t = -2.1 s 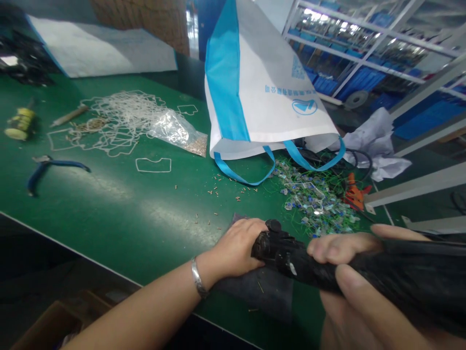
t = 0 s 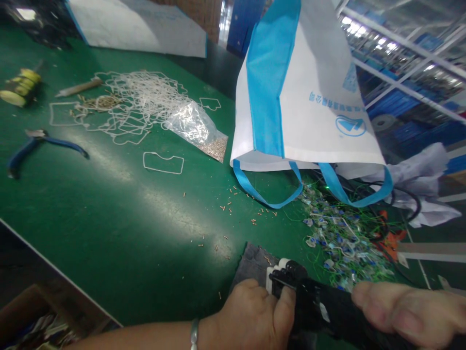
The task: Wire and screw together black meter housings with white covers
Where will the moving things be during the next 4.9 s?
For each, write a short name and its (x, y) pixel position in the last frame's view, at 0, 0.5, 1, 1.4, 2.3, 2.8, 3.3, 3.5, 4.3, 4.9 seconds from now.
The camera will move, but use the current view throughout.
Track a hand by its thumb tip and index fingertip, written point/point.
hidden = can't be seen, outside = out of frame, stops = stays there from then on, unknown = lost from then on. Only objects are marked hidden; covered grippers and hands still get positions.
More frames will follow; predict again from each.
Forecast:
black electric screwdriver: hidden hidden hidden outside outside (433, 349) stops
black meter housing with wires: (295, 287) (307, 302) (315, 313) (317, 313) (324, 317) (308, 256) (307, 267) (303, 267) (299, 259) (298, 258)
white cover with circuit board: (275, 274) (277, 274) (295, 271) (297, 271) (311, 283) (319, 291) (327, 297) (321, 309) (307, 292) (310, 291)
left hand: (284, 326)/(294, 290) (292, 328)/(295, 291) (286, 321)/(299, 302) (287, 321)/(302, 301) (307, 329)/(320, 304) (321, 286)/(300, 254) (322, 277)/(310, 252) (308, 256)/(305, 252) (309, 254)/(301, 243) (305, 251)/(302, 242)

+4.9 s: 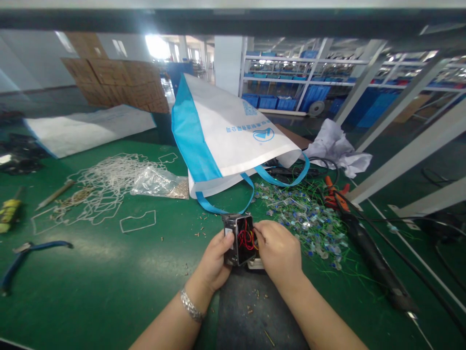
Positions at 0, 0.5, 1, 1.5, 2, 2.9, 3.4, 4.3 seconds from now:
black meter housing with wires: (239, 240) (237, 239) (226, 228) (219, 223) (213, 227) (232, 241) (241, 241) (251, 249)
white cover with circuit board: (256, 259) (257, 254) (248, 243) (247, 229) (247, 225) (272, 238) (266, 246) (270, 297)
thin white gasket: hidden (255, 223) (248, 263) (242, 251) (247, 256) (258, 267) hidden hidden
left hand: (235, 232)/(244, 228) (235, 232)/(242, 225) (223, 222)/(229, 219) (212, 218)/(224, 212) (198, 215)/(222, 211) (232, 227)/(239, 235) (265, 268)/(263, 277) (245, 295)/(251, 263)
right hand: (258, 227)/(253, 229) (263, 227)/(263, 232) (261, 259)/(263, 280) (255, 262)/(254, 221) (242, 244)/(250, 204) (281, 228)/(276, 227) (276, 239)/(271, 235) (310, 319)/(281, 297)

